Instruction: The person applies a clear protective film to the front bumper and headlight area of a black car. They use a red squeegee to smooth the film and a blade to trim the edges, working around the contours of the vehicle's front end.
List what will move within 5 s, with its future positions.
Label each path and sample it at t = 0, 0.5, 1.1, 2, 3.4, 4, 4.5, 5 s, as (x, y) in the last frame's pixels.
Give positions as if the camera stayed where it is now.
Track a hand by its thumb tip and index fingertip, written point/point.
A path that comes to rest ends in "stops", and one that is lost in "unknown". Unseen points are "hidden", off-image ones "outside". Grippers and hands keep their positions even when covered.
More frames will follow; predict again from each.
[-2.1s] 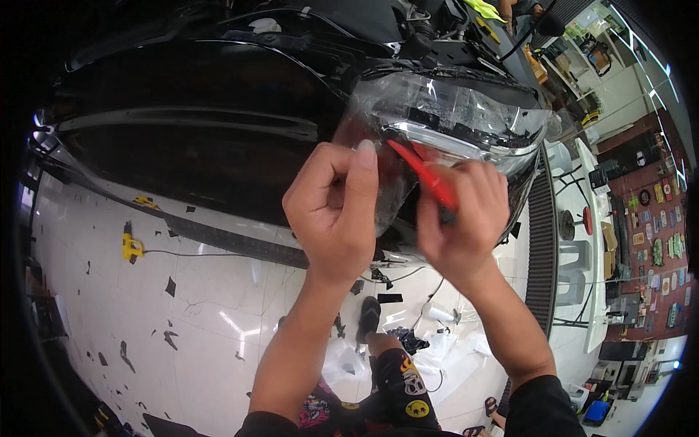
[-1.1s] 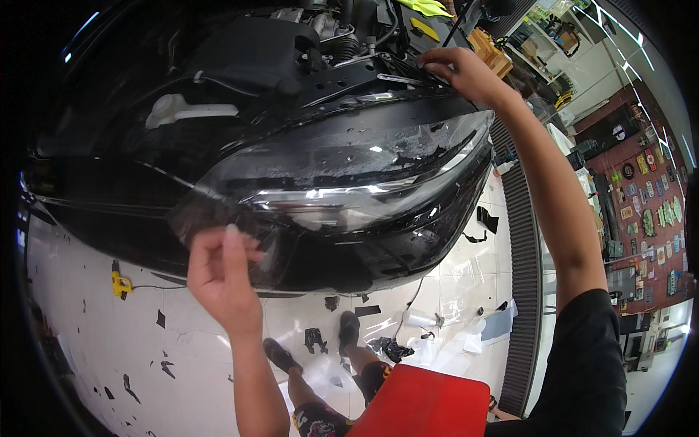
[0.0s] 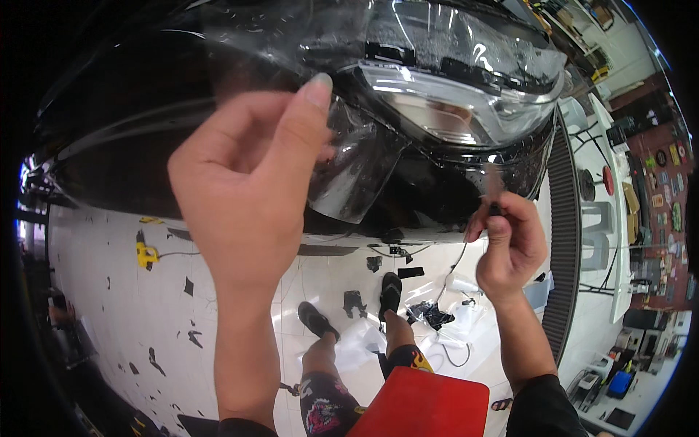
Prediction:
metal utility knife with blue tip: (494, 194) (414, 166) (399, 148) (400, 145) (408, 158) (422, 167) (423, 172) (433, 176)
clear protective film: (333, 93) (324, 91) (326, 90) (320, 88) (308, 101) stops
left hand: (315, 97)/(313, 102) (318, 103)/(312, 103) (320, 104)/(316, 99) (316, 105)/(311, 101) (301, 98)/(294, 97) (300, 99)/(293, 95) (297, 100)/(285, 95) (307, 103)/(291, 103)
right hand: (485, 214)/(486, 194) (434, 189)/(439, 172) (424, 174)/(429, 160) (425, 171)/(431, 158) (424, 188)/(433, 173) (435, 197)/(443, 183) (438, 200)/(446, 188) (444, 206)/(452, 194)

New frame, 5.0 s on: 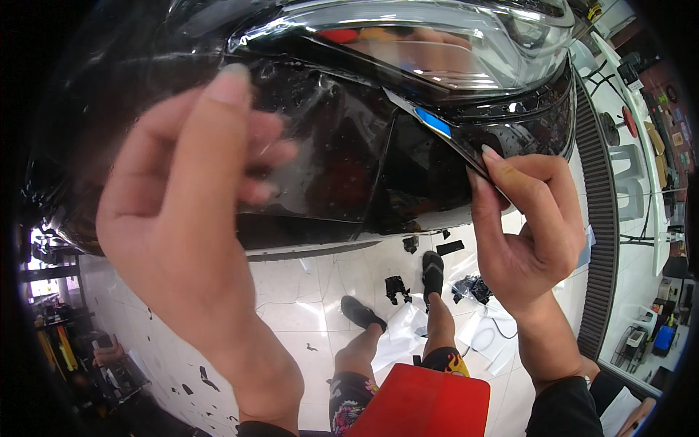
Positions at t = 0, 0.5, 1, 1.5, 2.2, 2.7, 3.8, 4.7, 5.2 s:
metal utility knife with blue tip: (457, 141) (464, 142) (468, 144) (471, 150) (442, 134) (391, 109) (517, 141) (467, 137) (466, 138)
clear protective film: (251, 82) (284, 99) (278, 98) (273, 101) (284, 112) (263, 105) (271, 108) (260, 113) (263, 109)
left hand: (246, 81)/(242, 90) (333, 128)/(325, 133) (320, 130)/(315, 134) (316, 139)/(315, 140) (345, 155)/(338, 169) (326, 150)/(324, 154) (370, 126)/(352, 141) (375, 117)/(342, 123) (374, 124)/(343, 128)
right hand: (479, 178)/(486, 161) (486, 177)/(495, 158) (494, 174)/(501, 155) (494, 180)/(500, 157) (464, 158)/(461, 129) (393, 118)/(410, 110) (525, 167)/(522, 132) (493, 163)/(489, 130) (495, 164)/(490, 131)

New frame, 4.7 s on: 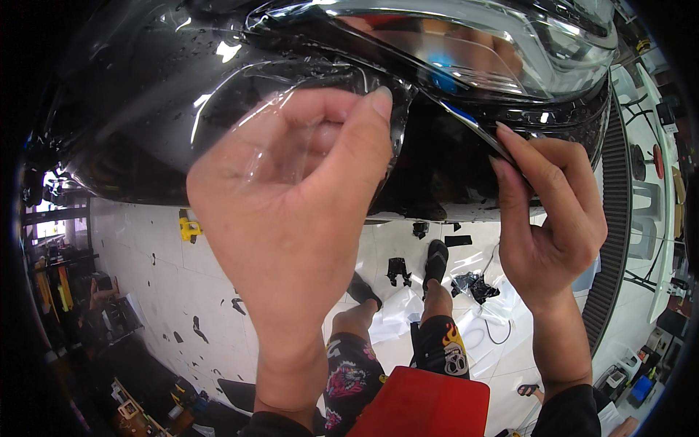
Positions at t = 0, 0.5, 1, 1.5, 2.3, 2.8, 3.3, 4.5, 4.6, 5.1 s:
metal utility knife with blue tip: (481, 132) (479, 133) (477, 135) (479, 141) (398, 120) (427, 100) (433, 76) (466, 54) (495, 92) (413, 253)
clear protective film: (273, 82) (277, 79) (273, 78) (272, 72) (268, 68) (300, 60) (317, 49) (319, 43) (312, 35) (284, 67)
left hand: (382, 98)/(353, 100) (381, 105)/(354, 105) (377, 113)/(351, 106) (377, 111)/(351, 106) (342, 126)/(329, 133) (403, 116)/(387, 121) (399, 94)/(397, 107) (391, 133)/(360, 133) (347, 103)/(327, 119) (309, 173)/(324, 171)
right hand: (503, 163)/(503, 129) (504, 165)/(504, 131) (505, 168)/(501, 134) (507, 170)/(509, 138) (400, 104)/(434, 112) (413, 87)/(452, 93) (421, 78)/(457, 81) (441, 87)/(468, 78) (481, 136)/(484, 100) (421, 302)/(408, 252)

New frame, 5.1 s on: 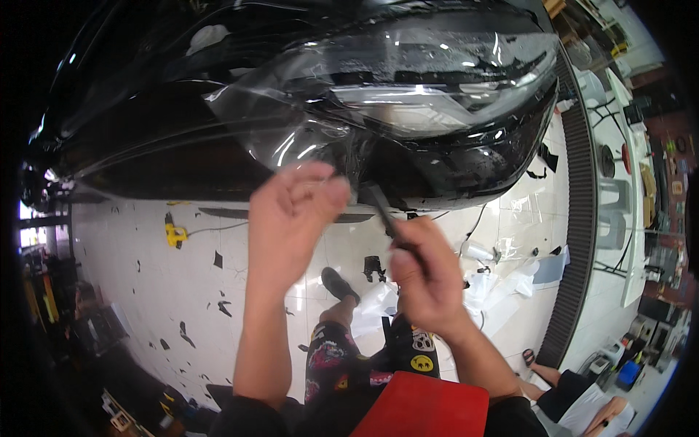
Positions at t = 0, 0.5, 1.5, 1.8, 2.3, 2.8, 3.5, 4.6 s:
red squeegee: (424, 409) (347, 390) (410, 290) outside outside stops
metal utility knife with blue tip: (391, 224) (264, 209) (243, 238) (266, 325) (284, 369) (359, 354) (462, 338) (492, 336)
left hand: (338, 177)/(338, 177) (304, 178)/(306, 157) (266, 204)/(288, 193) (256, 291)/(315, 291) (260, 353)/(288, 353) (334, 351)/(358, 336) (452, 365)/(461, 346) (482, 359)/(489, 344)
right hand: (397, 256)/(388, 222) (385, 345)/(368, 319) (404, 302)/(389, 285) outside (306, 383)/(311, 392) (389, 362)/(382, 360) (500, 311)/(500, 296) (515, 326)/(513, 322)

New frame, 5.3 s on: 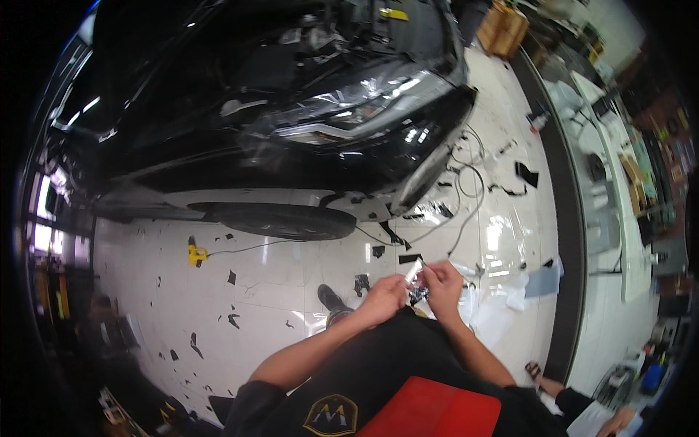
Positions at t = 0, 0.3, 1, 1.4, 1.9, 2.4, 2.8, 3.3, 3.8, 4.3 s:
red squeegee: (434, 411) (434, 411) (434, 411) (434, 411) (434, 411) (434, 411) (434, 411) (434, 411) (355, 141) (332, 152)
metal utility knife with blue tip: (413, 273) (419, 288) (371, 259) (366, 255) (345, 257) (343, 159) (326, 156) (235, 190) (257, 170) (257, 169)
left hand: (404, 285)/(411, 288) (419, 276)/(424, 281) (364, 255)/(370, 252) (357, 253)/(361, 248) (348, 260)/(349, 254) (277, 151)/(272, 148) (267, 145)/(270, 146) (253, 178)/(257, 167) (275, 153)/(280, 161) (266, 151)/(280, 161)
right hand: (424, 270)/(425, 270) (432, 295)/(432, 296) (407, 267)/(400, 264) (395, 264)/(387, 263) (371, 262)/(360, 240) (343, 172)/(341, 162) (323, 172)/(326, 162) (283, 227)/(277, 204) (307, 146)/(307, 137) (309, 151)/(300, 143)

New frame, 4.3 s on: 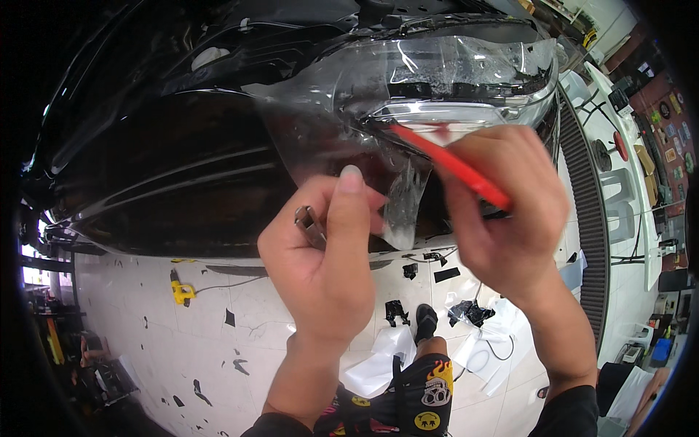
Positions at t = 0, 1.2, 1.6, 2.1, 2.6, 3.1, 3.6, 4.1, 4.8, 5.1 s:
red squeegee: (453, 166) (425, 166) (439, 436) (430, 425) stops
metal utility knife with blue tip: (311, 227) (264, 238) (279, 334) (385, 317) (424, 159) (420, 153) (412, 159) (418, 162) (426, 164) (428, 166)
clear protective film: (349, 131) (350, 138) (354, 146) (354, 146) (330, 117) (313, 108) (318, 112) stops
left hand: (346, 169)/(379, 198) (312, 195)/(310, 180) (218, 287)/(297, 311) (329, 356)/(362, 250) (366, 150)/(357, 148) (362, 146)/(353, 145) (356, 148)/(351, 149) (353, 146)/(349, 151) (355, 142)/(346, 153) (349, 143)/(343, 151)
right hand: (454, 170)/(451, 148) (439, 169)/(440, 157) outside (414, 324)/(398, 307) (448, 180)/(450, 163) (445, 178)/(445, 159) (441, 186)/(441, 165) (445, 187)/(445, 166) (448, 191)/(452, 166) (451, 189)/(456, 167)

